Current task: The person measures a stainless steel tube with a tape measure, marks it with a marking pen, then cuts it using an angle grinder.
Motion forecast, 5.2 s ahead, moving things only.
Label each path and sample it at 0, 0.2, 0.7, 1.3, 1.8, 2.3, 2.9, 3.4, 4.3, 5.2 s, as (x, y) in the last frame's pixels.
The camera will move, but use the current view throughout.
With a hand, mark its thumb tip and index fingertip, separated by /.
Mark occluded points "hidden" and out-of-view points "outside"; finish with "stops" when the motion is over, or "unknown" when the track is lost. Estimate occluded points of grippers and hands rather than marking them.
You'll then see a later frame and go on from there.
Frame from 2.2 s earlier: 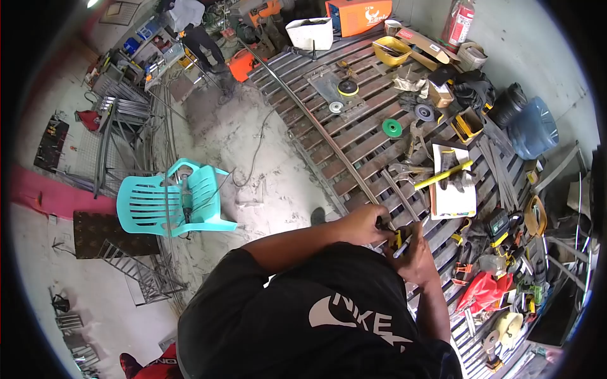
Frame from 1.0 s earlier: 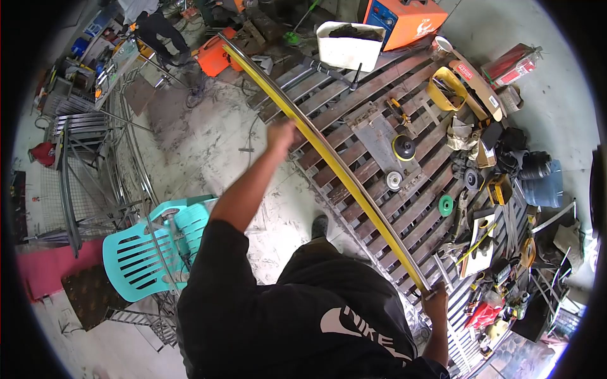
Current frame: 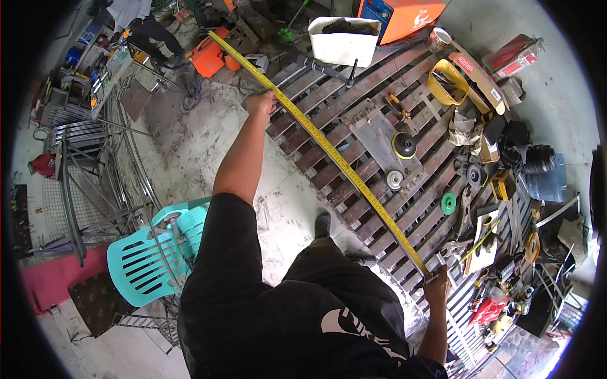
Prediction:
yellow and black tape measure: (431, 277) (430, 278) (431, 278) (425, 274) (425, 280) (444, 309) (456, 327) stops
red and white marking pen: hidden hidden hidden (444, 270) (445, 275) (456, 301) (464, 317) (463, 318) (462, 321) (461, 323)
left hand: (274, 89)/(275, 92) (274, 90)/(275, 92) (276, 91)/(276, 94) (340, 198)/(338, 184) (398, 252)/(405, 243) (398, 252)/(403, 244) (398, 251)/(404, 242) (400, 253)/(406, 244) (424, 273)/(424, 272) (426, 273)/(426, 269)
right hand: (429, 275)/(437, 271) (428, 276)/(437, 272) (428, 275)/(437, 271) (426, 273)/(435, 270) (428, 282)/(436, 276) (445, 307)/(450, 299) (457, 323)/(460, 316) (454, 323)/(460, 316) (455, 322)/(459, 319) (454, 321)/(457, 322)

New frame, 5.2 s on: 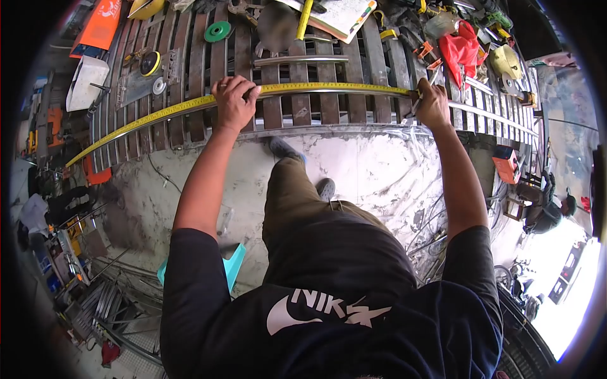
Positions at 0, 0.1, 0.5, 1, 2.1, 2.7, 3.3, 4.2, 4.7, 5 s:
yellow and black tape measure: (420, 96) (420, 96) (426, 103) (426, 109) stops
red and white marking pen: (428, 85) (428, 88) (424, 105) (393, 86) (386, 89) (384, 86) (397, 79) (339, 114) stops
left hand: (260, 88)/(254, 87) (259, 88)/(253, 88) (259, 89)/(253, 87) (260, 90)/(254, 90) (261, 90)/(255, 88) (263, 90)/(261, 88) (271, 89)/(267, 87) stops
right hand: (415, 93)/(420, 89) (415, 95)/(420, 90) (409, 100)/(416, 93) (376, 96)/(377, 85) (378, 93)/(378, 87) (376, 93)/(378, 85) (372, 86)/(382, 80) (319, 102)/(323, 97) (316, 100)/(320, 94) (314, 98)/(321, 97)

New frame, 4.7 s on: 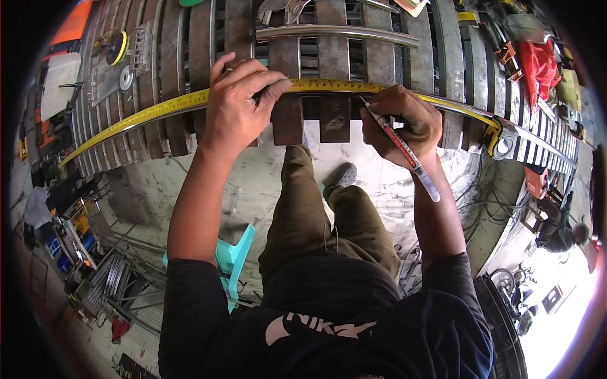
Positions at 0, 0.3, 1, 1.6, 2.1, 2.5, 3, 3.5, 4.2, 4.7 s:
yellow and black tape measure: (501, 138) (501, 138) (501, 138) (501, 138) (501, 138) (501, 138) (499, 132) (524, 163) (473, 122) (476, 106)
red and white marking pen: (400, 148) (394, 147) (389, 147) (388, 147) (393, 149) (408, 156) (482, 151) (527, 179) (469, 121) (515, 114)
left hand: (286, 83)/(279, 77) (287, 83)/(280, 77) (287, 83)/(278, 78) (287, 84)/(279, 79) (288, 84)/(279, 78) (288, 85)/(279, 79) (286, 84)/(279, 80) (183, 95)/(163, 104) unknown
right hand: (366, 112)/(376, 109) (361, 106)/(377, 113) (361, 107)/(373, 112) (360, 106)/(373, 112) (361, 107)/(377, 115) (377, 111)/(389, 113) (474, 135)/(507, 130) (522, 167)/(540, 149) (471, 123)/(499, 97) (505, 105)/(518, 101)

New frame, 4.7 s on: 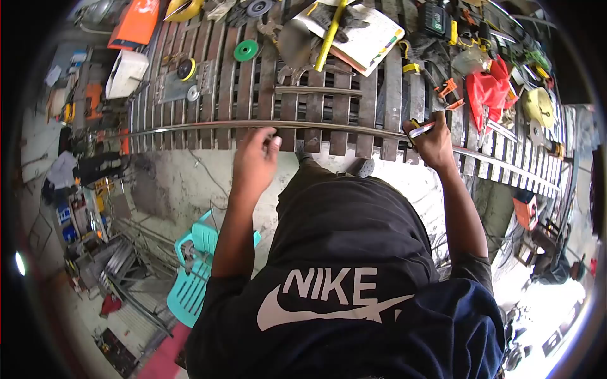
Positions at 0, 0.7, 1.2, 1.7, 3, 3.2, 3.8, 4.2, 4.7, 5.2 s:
yellow and black tape measure: (416, 132) (380, 190) (343, 216) (242, 182) (260, 184) (264, 194) (320, 181) (299, 157) (292, 142) (296, 140)
red and white marking pen: (422, 129) (404, 181) (369, 227) hidden hidden hidden hidden hidden hidden hidden
left hand: (278, 140)/(272, 130) (331, 186)/(328, 150) (339, 227)/(364, 188) (249, 197)/(252, 184) (263, 195)/(273, 180) (260, 192)/(271, 179) (303, 178)/(314, 163) (303, 165)/(314, 147) (297, 155)/(307, 139) (300, 150)/(307, 136)
right hand: (405, 124)/(431, 120) (395, 175)/(396, 174) (348, 213)/(371, 217) (519, 244)/(522, 235) (489, 185)/(488, 183) (498, 198)/(501, 204) (512, 186)/(519, 195) (508, 171)/(510, 186) (505, 166)/(507, 179) (493, 171)/(498, 181)

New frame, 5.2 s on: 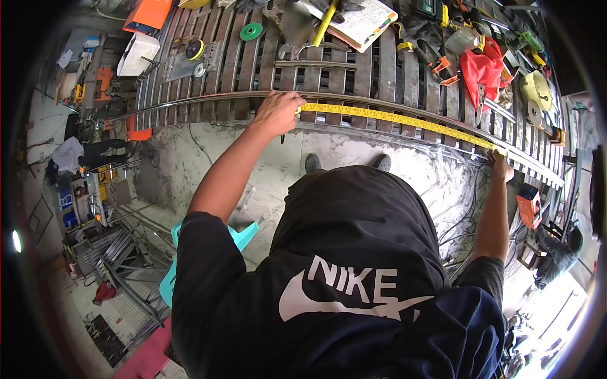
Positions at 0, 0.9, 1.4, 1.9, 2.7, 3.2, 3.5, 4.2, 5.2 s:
yellow and black tape measure: (293, 109) (296, 118) (268, 137) (259, 132) (239, 66) (243, 63) stops
long stainless steel tube: (321, 95) (321, 95) (321, 95) (321, 95) (321, 95) (321, 95) (321, 95) (322, 102) (309, 87)
red and white marking pen: hidden hidden hidden hidden (405, 173) (400, 184) (419, 167) (367, 120) (370, 115)
flexible yellow strip: (325, 23) (325, 23) (325, 23) (325, 23) (325, 23) (325, 23) outside (278, 79) (287, 78)
left hand: (295, 115)/(303, 103) (288, 127)/(298, 115) (271, 144)/(276, 111) (269, 141)/(238, 96) (249, 67)/(252, 53) (315, 32)/(308, 19) (335, 24)/(320, 17) (277, 92)/(284, 100) (283, 79)/(281, 56)
right hand: (494, 152)/(500, 164) (505, 160)/(499, 159) (502, 132)/(512, 140) (418, 143)/(422, 148) (396, 159)/(410, 163) (404, 166)/(415, 169) (419, 152)/(432, 146) (371, 107)/(367, 96) (359, 94)/(364, 79)

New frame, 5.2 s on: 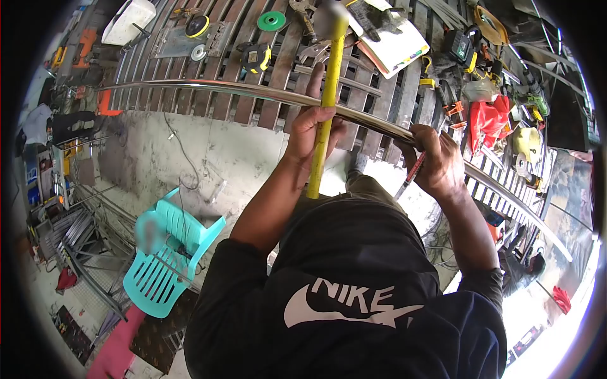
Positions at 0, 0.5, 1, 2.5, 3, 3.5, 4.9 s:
long stainless steel tube: (336, 110) (335, 111) (336, 110) (339, 90) (323, 77) (317, 86) (331, 99)
red and white marking pen: (412, 173) (413, 192) (415, 200) (433, 144) (498, 187) hidden hidden
flexible yellow strip: (328, 102) (325, 117) (323, 136) (355, 122) (374, 116) (390, 111) (350, 128)
pale yellow tape roll: (527, 144) (527, 144) (527, 144) (527, 144) (527, 144) (530, 143) (506, 177)
left hand: (331, 108)/(323, 72) (330, 117)/(338, 88) (318, 126)/(341, 123) (350, 93)/(359, 110) (358, 77)/(369, 101) (370, 77)/(385, 94) (348, 95)/(355, 113)
right hand: (403, 145)/(418, 138) (408, 157)/(423, 149) (410, 163)/(425, 156) (440, 135)/(441, 120) (503, 178)/(509, 180) (523, 142)/(526, 137) (503, 191)/(513, 187)

